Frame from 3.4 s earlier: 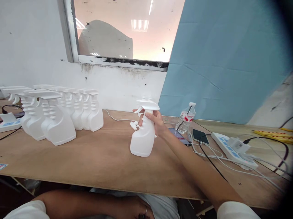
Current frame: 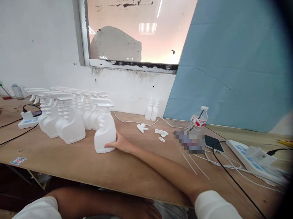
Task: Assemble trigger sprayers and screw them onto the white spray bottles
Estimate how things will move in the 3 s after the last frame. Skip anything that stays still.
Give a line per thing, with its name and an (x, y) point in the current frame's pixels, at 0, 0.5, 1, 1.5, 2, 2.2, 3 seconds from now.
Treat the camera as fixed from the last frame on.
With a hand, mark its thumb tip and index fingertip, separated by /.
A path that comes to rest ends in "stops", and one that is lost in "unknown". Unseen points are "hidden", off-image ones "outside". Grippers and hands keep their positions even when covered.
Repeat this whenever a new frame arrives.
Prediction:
white spray bottle with trigger: (105, 130) (78, 128) stops
white trigger sprayer head: (142, 128) (142, 128) (137, 131) (134, 133) (137, 147) stops
right hand: (104, 148)/(107, 129) (81, 148)/(83, 133) (136, 129)/(135, 125) (137, 136)/(136, 132) (139, 152)/(138, 138) (138, 152)/(138, 138) (159, 138)/(159, 140)

